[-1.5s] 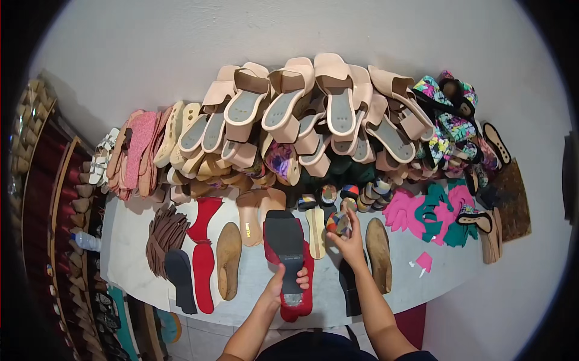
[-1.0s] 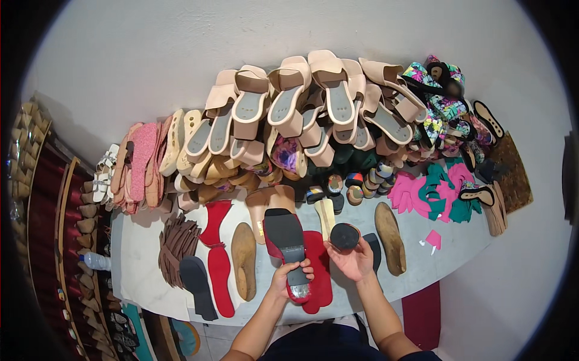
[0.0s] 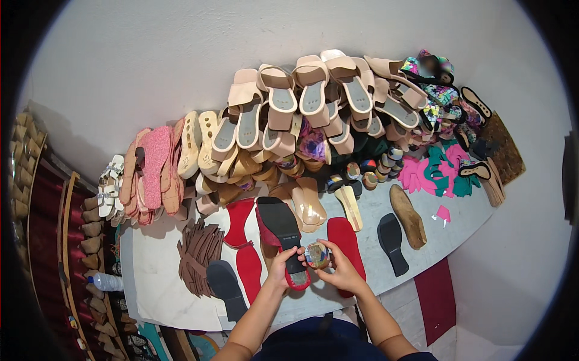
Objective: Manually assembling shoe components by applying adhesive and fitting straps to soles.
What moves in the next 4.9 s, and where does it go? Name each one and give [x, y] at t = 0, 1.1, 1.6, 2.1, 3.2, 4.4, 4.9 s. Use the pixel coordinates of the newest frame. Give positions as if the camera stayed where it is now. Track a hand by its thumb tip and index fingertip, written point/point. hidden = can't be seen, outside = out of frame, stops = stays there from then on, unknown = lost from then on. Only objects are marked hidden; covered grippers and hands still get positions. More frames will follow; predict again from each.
red slide sandal with black sole: [284, 240] [301, 238] [295, 240] [285, 238] [295, 235] [298, 221] [299, 220]
multicolored round block heel: [317, 255] [341, 258] [344, 258] [337, 267] [329, 270] [328, 258] [330, 252]
left hand: [294, 247]/[297, 249] [314, 242]/[316, 243] [315, 242]/[315, 243] [306, 242]/[303, 241] [319, 247]/[320, 249] [307, 230]/[318, 239] [292, 232]/[306, 219]
right hand: [316, 274]/[318, 244] [350, 258]/[346, 243] [358, 248]/[355, 233] [347, 256]/[333, 262] [329, 277]/[333, 257] [327, 265]/[331, 247] [323, 270]/[335, 238]

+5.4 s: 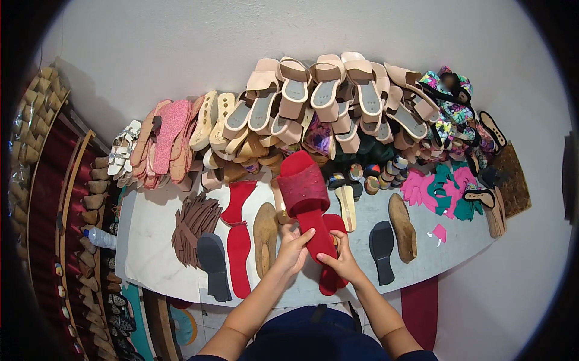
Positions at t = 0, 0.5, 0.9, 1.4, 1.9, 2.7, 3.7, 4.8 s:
red slide sandal with black sole: [308, 206] [295, 226] [291, 228] [285, 234] [283, 233] [271, 229] [278, 221] [108, 308]
multicolored round block heel: [310, 259] [303, 273] [298, 276] hidden hidden hidden hidden hidden
left hand: [311, 228]/[301, 215] [248, 203]/[293, 193] [252, 195]/[289, 191] [256, 194]/[293, 195] [258, 193]/[294, 195] [246, 191]/[282, 190] [239, 198]/[266, 195] [123, 318]/[120, 313]
right hand: [318, 254]/[334, 229] [315, 272]/[309, 254] [309, 273]/[302, 260] [315, 260]/[290, 264] [314, 259]/[291, 261] [282, 276]/[285, 261] [292, 267]/[293, 251] [134, 324]/[134, 320]

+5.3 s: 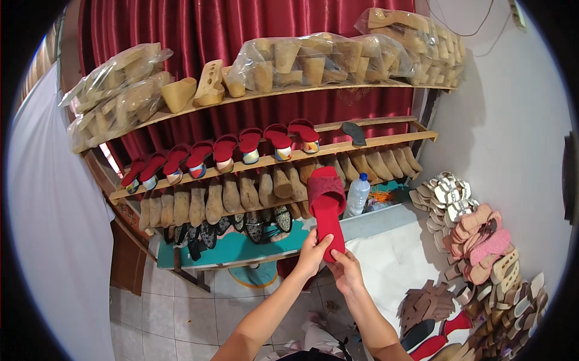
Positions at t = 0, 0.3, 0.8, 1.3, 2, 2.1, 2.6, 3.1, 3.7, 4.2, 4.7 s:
red slide sandal with black sole: [327, 210] [341, 158] [338, 125] [333, 129] stops
black rubber outsole: [354, 133] [354, 133] [354, 133] [354, 133] [354, 133] [354, 133] [354, 133] [354, 133] [354, 137] [376, 138] [405, 177]
left hand: [330, 234]/[329, 226] [347, 177]/[345, 174] [344, 141]/[345, 142] [337, 145]/[337, 148] [334, 140]/[334, 146] [334, 140]/[334, 147] [335, 142]/[334, 154] [329, 146]/[331, 154] [339, 169]/[344, 173] [355, 167]/[359, 172] [380, 193]/[379, 194]
right hand: [335, 251]/[334, 245] [354, 191]/[350, 191] [349, 142]/[345, 144] [342, 140]/[339, 143] [340, 136]/[337, 144] [340, 135]/[339, 146] [340, 143]/[347, 153] [342, 146]/[346, 153] [367, 151]/[363, 154] [391, 144]/[388, 146] [412, 206]/[410, 205]

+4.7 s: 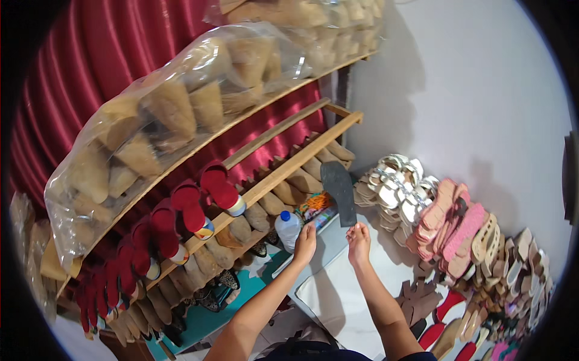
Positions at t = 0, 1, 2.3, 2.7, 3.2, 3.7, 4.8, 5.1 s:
black rubber outsole: [339, 190] [360, 243] stops
left hand: [314, 226]/[314, 223] [379, 347]/[384, 337] outside/[455, 355] outside/[453, 355] outside/[454, 357] [452, 358]/[450, 360] stops
right hand: [358, 225]/[356, 223] [378, 346]/[389, 337] outside outside/[461, 359] outside outside/[466, 360] outside outside/[465, 358]

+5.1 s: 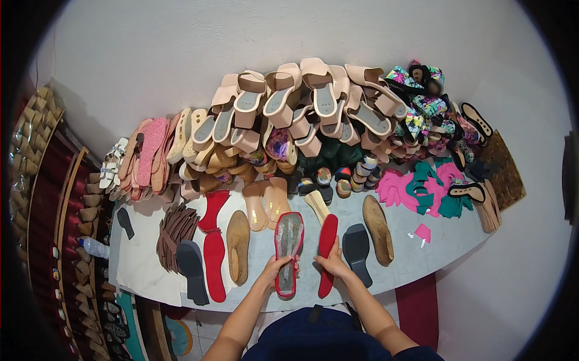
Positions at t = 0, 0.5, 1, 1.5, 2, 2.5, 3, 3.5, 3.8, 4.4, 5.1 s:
red padded insole: [288, 255] [291, 249] [301, 249] [302, 249] [265, 241] [258, 252] [260, 254] [245, 248] [246, 242] [250, 241] [211, 221]
wooden shoe last: [378, 230] [378, 230] [378, 227] [378, 228] [305, 240] [293, 257] [272, 255] [259, 254] [259, 255] [265, 269] [201, 258]
left hand: [291, 256]/[298, 253] [292, 250]/[297, 245] [304, 250]/[304, 243] [299, 251]/[302, 244] [263, 245]/[265, 235] [249, 253]/[258, 246] [256, 253]/[271, 249] [253, 254]/[257, 245] [247, 251]/[260, 248] [251, 266]/[267, 269] [186, 246]/[211, 253]
right hand: [314, 256]/[339, 235] [327, 259]/[332, 243] [375, 234]/[382, 222] [376, 243]/[389, 231] [308, 255]/[317, 243] [290, 273]/[301, 263] [271, 280]/[287, 266] [253, 278]/[272, 264] [271, 255]/[276, 248] [272, 225]/[251, 229] [217, 213]/[213, 217]

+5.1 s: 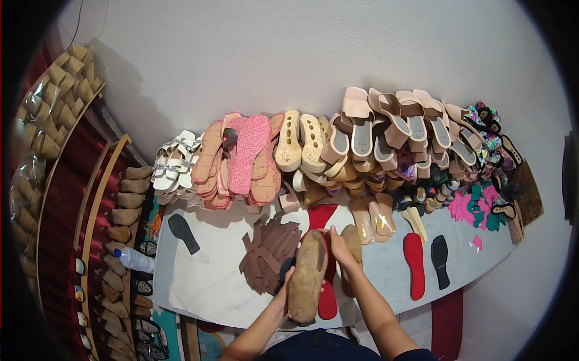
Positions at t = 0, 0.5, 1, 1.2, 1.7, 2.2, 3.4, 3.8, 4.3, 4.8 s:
red padded insole: [323, 236] [275, 243] hidden hidden hidden hidden hidden hidden hidden hidden
wooden shoe last: [308, 276] [280, 276] [289, 281] [294, 282] [300, 286] [303, 295] [302, 297] [301, 298] [300, 298] [296, 297]
dark red fabric strap: [320, 218] [321, 220] [314, 236] [306, 245] [301, 263] [303, 271] [299, 273] [300, 272] [300, 273] [294, 271]
left hand: [292, 265]/[319, 270] [265, 265]/[291, 271] [275, 267]/[301, 276] [279, 271]/[299, 275] [287, 281]/[294, 275] [293, 293]/[298, 284] [290, 298]/[289, 287] [290, 298]/[293, 286] [289, 298]/[295, 287] [287, 298]/[286, 290]
right hand: [330, 228]/[319, 232] [328, 229]/[327, 225] [345, 235]/[337, 229] [334, 242]/[327, 239] [329, 259]/[322, 256] [331, 271]/[327, 264] [327, 271]/[325, 266] [328, 270]/[325, 264] [328, 268]/[324, 263] [323, 267]/[312, 263]

